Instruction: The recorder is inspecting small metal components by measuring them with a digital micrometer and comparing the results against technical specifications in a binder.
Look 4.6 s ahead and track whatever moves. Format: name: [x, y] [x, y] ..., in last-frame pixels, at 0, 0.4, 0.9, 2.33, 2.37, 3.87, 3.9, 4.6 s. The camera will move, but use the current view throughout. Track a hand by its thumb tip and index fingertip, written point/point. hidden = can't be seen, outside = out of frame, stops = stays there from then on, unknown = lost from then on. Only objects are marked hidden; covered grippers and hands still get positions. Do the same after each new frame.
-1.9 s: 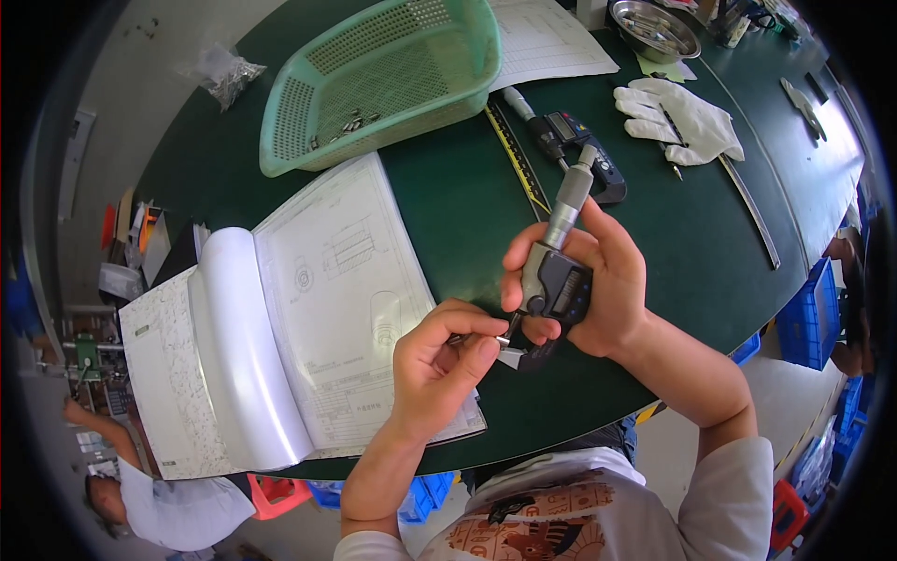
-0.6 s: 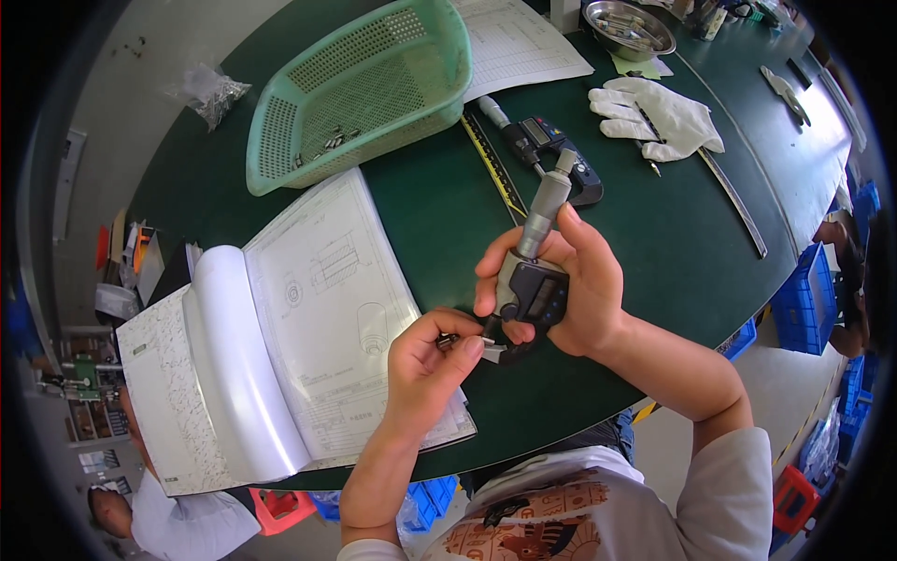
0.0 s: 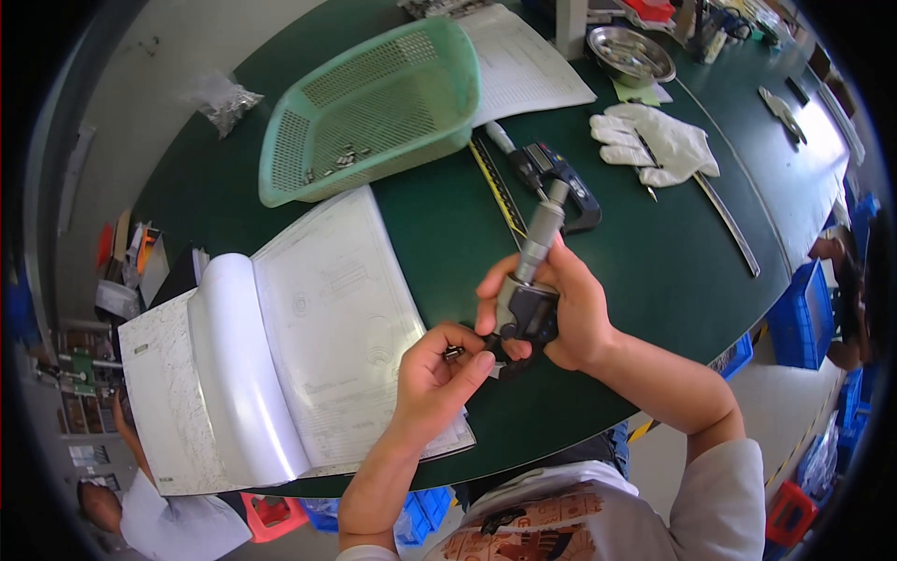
grey and black digital micrometer: [528, 295] [523, 294] [503, 299] [497, 299] [498, 299] [531, 291] stops
handful of small metal components: [453, 352] [324, 266] hidden hidden hidden hidden hidden hidden
handful of small metal components: [346, 157] [346, 157] [346, 157] [371, 147] [373, 147] hidden hidden hidden
left hand: [486, 356]/[480, 348] [317, 246]/[324, 227] [326, 142]/[331, 137] [364, 184]/[362, 175] [365, 184]/[362, 174] [469, 347]/[475, 337] [470, 348]/[475, 338] [474, 353]/[474, 343]
right hand: [558, 227]/[491, 292] [551, 224]/[492, 283] [524, 234]/[465, 302] [509, 235]/[460, 300] [510, 235]/[460, 299] [562, 220]/[498, 280] [562, 221]/[498, 280] [557, 223]/[494, 288]

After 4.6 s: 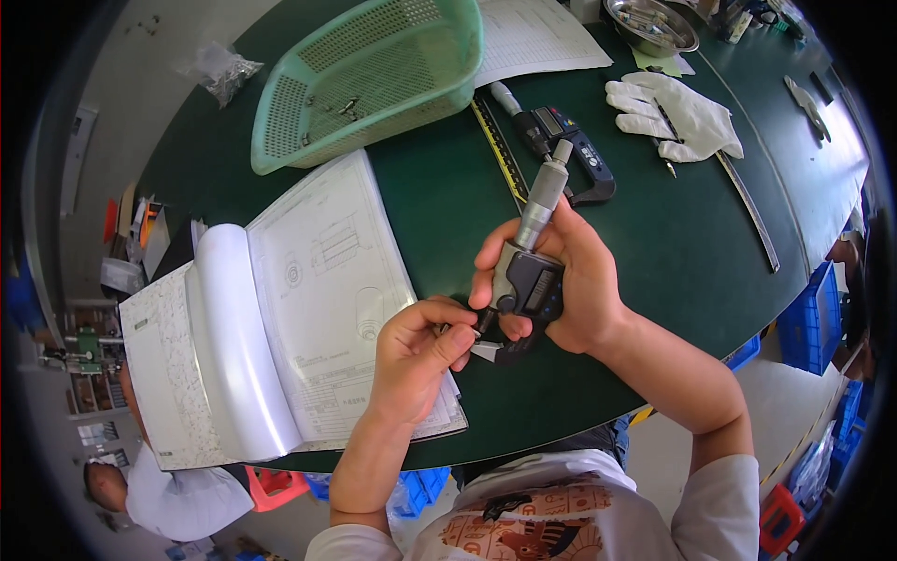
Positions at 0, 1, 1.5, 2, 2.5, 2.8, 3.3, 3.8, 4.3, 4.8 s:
grey and black digital micrometer: [527, 269] [527, 270] [529, 273] [529, 273] [536, 262] [533, 267] [528, 268] [510, 290] [513, 279] [498, 307]
handful of small metal components: hidden hidden hidden hidden hidden hidden hidden [422, 333] [425, 334] [425, 356]
small metal component: [474, 334] [472, 335] [480, 336] [487, 342] [443, 302] [435, 302] [423, 303] stops
left hand: [466, 329]/[467, 318] [456, 330]/[463, 322] [468, 335]/[469, 330] [476, 337]/[475, 327] [444, 310]/[439, 302] [435, 311]/[438, 298] [387, 293]/[399, 281] [447, 331]/[442, 322] [464, 335]/[458, 322] [472, 366]/[459, 353]
right hand: [562, 189]/[489, 258] [570, 188]/[488, 263] [579, 188]/[486, 260] [577, 186]/[488, 263] [589, 179]/[499, 248] [582, 183]/[495, 253] [577, 184]/[491, 253] [550, 209]/[468, 282] [547, 203]/[473, 273] [521, 223]/[461, 300]

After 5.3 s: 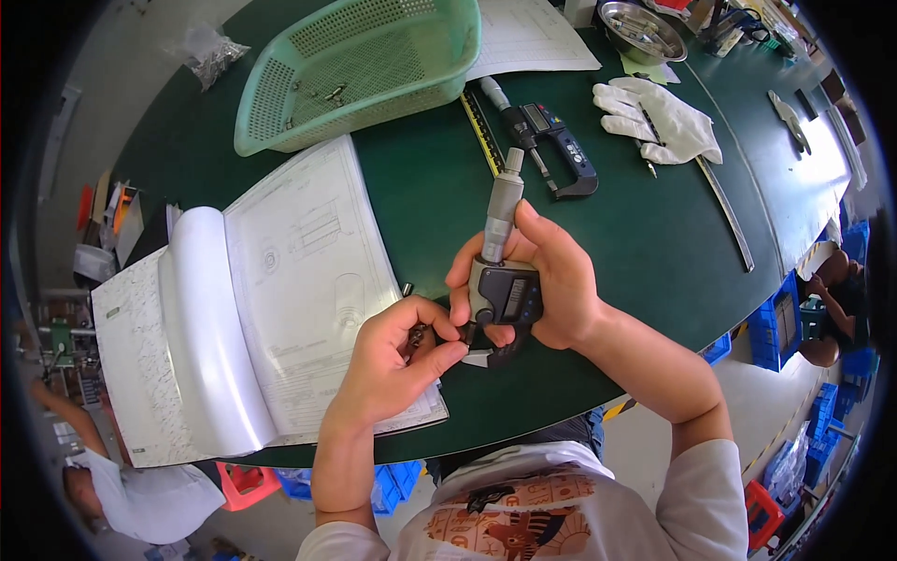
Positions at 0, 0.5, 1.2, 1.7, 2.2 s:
grey and black digital micrometer: [502, 280] [504, 279] [507, 280] [505, 272] [527, 233]
handful of small metal components: [416, 335] [413, 335] [414, 336] [408, 331] [388, 316]
left hand: [463, 350]/[447, 336] [455, 349]/[448, 333] [457, 350]/[449, 340] [455, 344]/[446, 336] [427, 317]/[421, 309]
right hand: [527, 198]/[460, 280] [534, 195]/[466, 279] [540, 197]/[465, 274] [543, 193]/[461, 261] [563, 167]/[493, 211]

